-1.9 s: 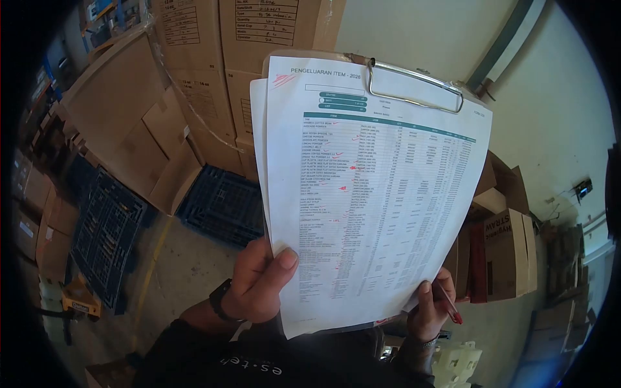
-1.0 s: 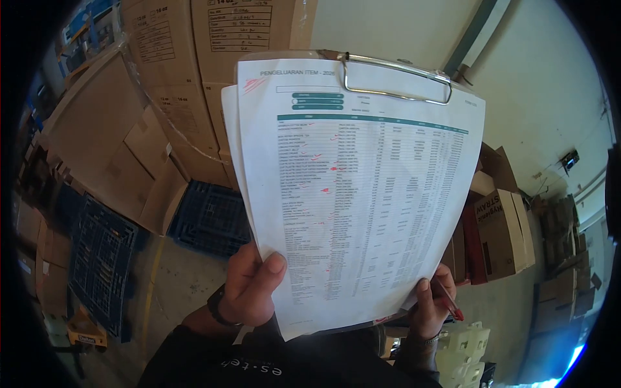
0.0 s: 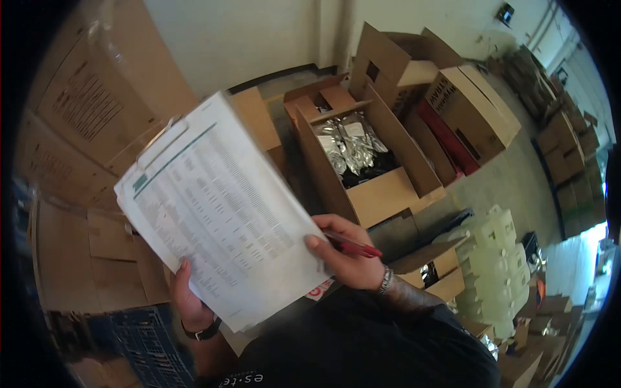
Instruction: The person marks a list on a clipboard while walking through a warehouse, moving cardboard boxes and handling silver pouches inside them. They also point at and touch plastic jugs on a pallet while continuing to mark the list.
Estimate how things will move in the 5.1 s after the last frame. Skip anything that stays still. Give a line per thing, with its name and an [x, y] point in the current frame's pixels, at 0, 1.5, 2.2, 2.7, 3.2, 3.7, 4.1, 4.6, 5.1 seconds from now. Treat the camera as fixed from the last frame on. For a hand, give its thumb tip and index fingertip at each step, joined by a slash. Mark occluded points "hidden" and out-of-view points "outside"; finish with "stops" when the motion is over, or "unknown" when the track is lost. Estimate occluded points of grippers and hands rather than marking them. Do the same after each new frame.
clipboard with printed list: [223, 213] [226, 203] [194, 215] [226, 154] [242, 129] [253, 127] [261, 124] [253, 132] [257, 130]
red pen: [351, 245] hidden [393, 203] [224, 168] [234, 144] [245, 137] [250, 133] [243, 142] [247, 142]
large open cardboard box of pouches: [361, 160] [360, 174] [364, 171] [354, 163] stops
silver pouch with white label: [332, 148] [332, 148] [332, 148] [332, 148] [332, 148] [319, 141] [352, 180] [353, 168] [353, 168]
silver pouch with white label: [357, 137] [357, 137] [357, 137] [357, 137] [357, 137] [357, 137] [357, 137] [360, 143] [381, 154]
left hand: [182, 261]/[194, 239] [203, 215]/[208, 217] [175, 234]/[182, 230] [206, 172]/[206, 174] [231, 127]/[226, 136] [243, 121]/[236, 129] [251, 117]/[243, 124] [242, 125]/[234, 131] [246, 125]/[239, 131]
right hand: [312, 240]/[306, 227] [379, 256]/[382, 252] [391, 208]/[393, 209] [235, 182]/[244, 187] [327, 117]/[331, 123] [323, 136]/[336, 145] [346, 172]/[358, 181] [362, 150]/[367, 163] [380, 143]/[382, 142]

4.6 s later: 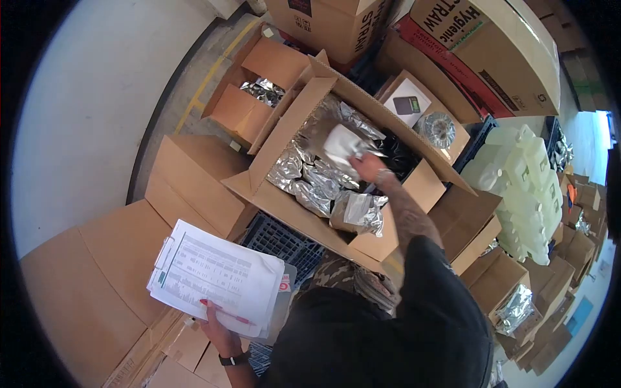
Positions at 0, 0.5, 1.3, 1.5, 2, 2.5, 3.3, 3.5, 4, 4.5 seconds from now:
clipboard with printed list: [219, 279] [221, 278] [220, 284] [220, 284] [221, 285] [223, 279] [230, 270] [231, 275] [229, 279] [223, 284]
red pen: [227, 311] [231, 314] [232, 316] [233, 316] [233, 319] [233, 314] [240, 310] [240, 311] [240, 314] [237, 316]
silver pouch with white label: [357, 211] [357, 211] [357, 211] [357, 211] [357, 211] [357, 211] [357, 211] [357, 211] [360, 223] [353, 228]
silver pouch with white label: [342, 147] [384, 181] [384, 181] [384, 181] [384, 181] [384, 181] [393, 191] [385, 189] [349, 209] [349, 209]
left hand: [210, 304]/[205, 295] [213, 304]/[210, 296] [215, 308]/[214, 302] [215, 308]/[215, 302] [217, 310]/[216, 305] [218, 303]/[217, 299] [222, 301]/[217, 289] [222, 301]/[218, 289] [223, 306]/[219, 294] [221, 310]/[214, 296]
right hand: [350, 161]/[363, 166] [374, 150]/[375, 143] [321, 178]/[321, 167] [307, 188]/[307, 178] [278, 174]/[279, 166] [302, 143]/[310, 122] [386, 191]/[413, 179] [379, 171]/[390, 167] [358, 200]/[374, 192] [352, 197]/[358, 201]

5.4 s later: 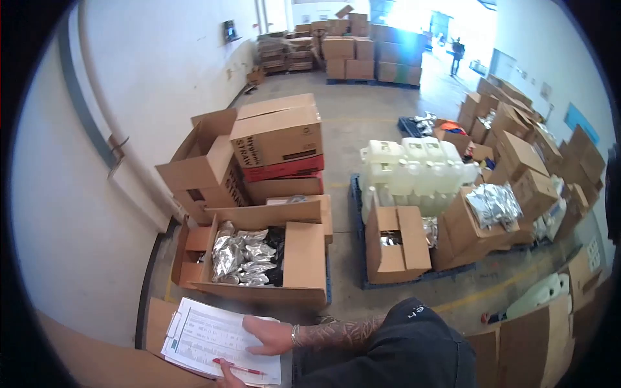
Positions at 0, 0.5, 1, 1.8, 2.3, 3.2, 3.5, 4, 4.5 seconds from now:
clipboard with printed list: [223, 341] [291, 317] [421, 278] [484, 268] [503, 274] [500, 278] stops
red pen: [239, 367] [301, 345] [484, 281] [538, 268] [551, 270] [554, 279] stops
left hand: [220, 362]/[229, 362] [287, 341]/[280, 330] [412, 310]/[405, 299] [479, 305]/[471, 296] [499, 308]/[495, 300] [489, 325]/[487, 309] [491, 327]/[488, 309] [492, 328]/[490, 308] [497, 325]/[492, 306]
right hand: [248, 348]/[250, 329] [312, 356]/[317, 348] [472, 291]/[471, 293] [531, 267]/[525, 265] [546, 265]/[542, 253] [552, 269]/[548, 270] [548, 272]/[547, 275] stops

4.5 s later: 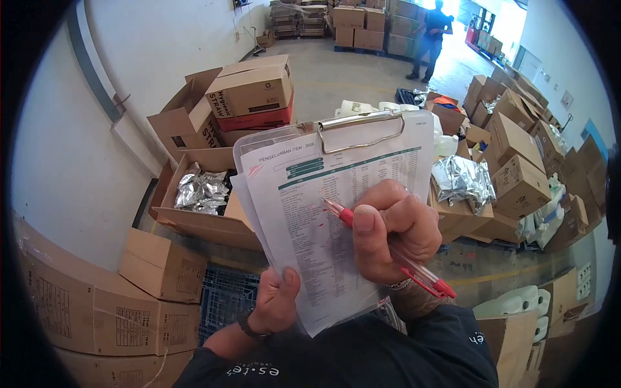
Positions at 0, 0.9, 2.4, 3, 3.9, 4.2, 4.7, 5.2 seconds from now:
clipboard with printed list: [333, 219] [333, 209] [324, 211] [327, 212] [332, 214] [346, 215] [363, 211] [302, 164]
red pen: [388, 247] [401, 227] [383, 244] [386, 250] [391, 254] [401, 250] [413, 240] [320, 170]
left hand: [290, 272]/[315, 252] [288, 259]/[312, 242] [284, 256]/[312, 246] unknown
right hand: [344, 212]/[374, 228] [370, 189]/[391, 212] [363, 217]/[378, 227] [362, 222]/[375, 233] [360, 226]/[377, 237] [388, 224]/[395, 235] [427, 216]/[412, 224] [321, 146]/[326, 159]

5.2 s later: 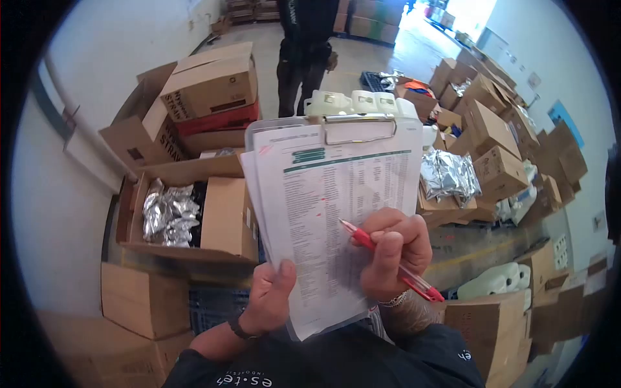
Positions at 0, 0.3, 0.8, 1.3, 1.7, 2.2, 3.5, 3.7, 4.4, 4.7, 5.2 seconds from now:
clipboard with printed list: [332, 221] [293, 191] [267, 171] [270, 171] [268, 175] [267, 176] [267, 178] [262, 175] [255, 173] [258, 174] [249, 172]
red pen: [390, 260] [319, 237] [273, 213] [270, 207] [272, 216] [272, 220] [265, 217] [265, 217] [262, 207] [263, 208] [283, 224]
left hand: [290, 266]/[313, 258] [238, 235]/[267, 223] [215, 214]/[246, 200] [216, 215]/[245, 199] [211, 217]/[245, 201] [208, 220]/[238, 197] [205, 222]/[237, 205] [204, 219]/[238, 201] [198, 217]/[236, 203] [205, 218]/[234, 205] [202, 204]/[224, 198]
right hand: [394, 232]/[387, 236] [291, 202]/[313, 214] [249, 181]/[272, 194] [249, 177]/[267, 191] [247, 183]/[264, 198] [243, 186]/[257, 203] [239, 183]/[258, 196] [239, 182]/[257, 197] [243, 179]/[264, 194] [245, 178]/[269, 190] [271, 192]/[284, 206]

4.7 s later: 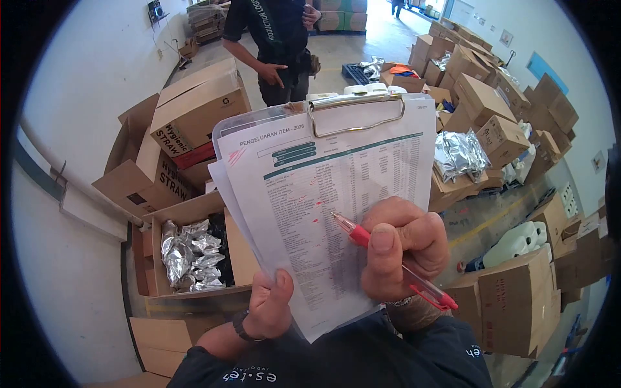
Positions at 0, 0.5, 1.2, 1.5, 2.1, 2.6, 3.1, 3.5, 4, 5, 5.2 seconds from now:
clipboard with printed list: [323, 210] [299, 205] [308, 240] [367, 248] [509, 265] [519, 222] [525, 170] [528, 165] [534, 154] [555, 145] [560, 146]
red pen: [394, 261] [414, 269] [392, 304] [432, 317] [519, 323] [537, 276] [545, 224] [548, 204] [559, 192] [568, 163] [573, 159]
left hand: [280, 274]/[302, 248] [258, 253]/[276, 238] [256, 252]/[272, 241] [317, 257]/[328, 248] [488, 267]/[482, 264] [516, 222]/[513, 224] [522, 163]/[519, 168] [527, 159]/[524, 163] [534, 146]/[531, 149] [553, 139]/[552, 143] [558, 143]/[557, 146]
right hand: [366, 235]/[388, 239] [396, 242]/[405, 250] [364, 283]/[375, 288] [414, 299]/[420, 304] [519, 305]/[517, 310] [537, 259]/[534, 266] [543, 211]/[542, 218] [546, 194]/[545, 200] [557, 184]/[557, 188] [566, 158]/[565, 160] [574, 156]/[570, 157]

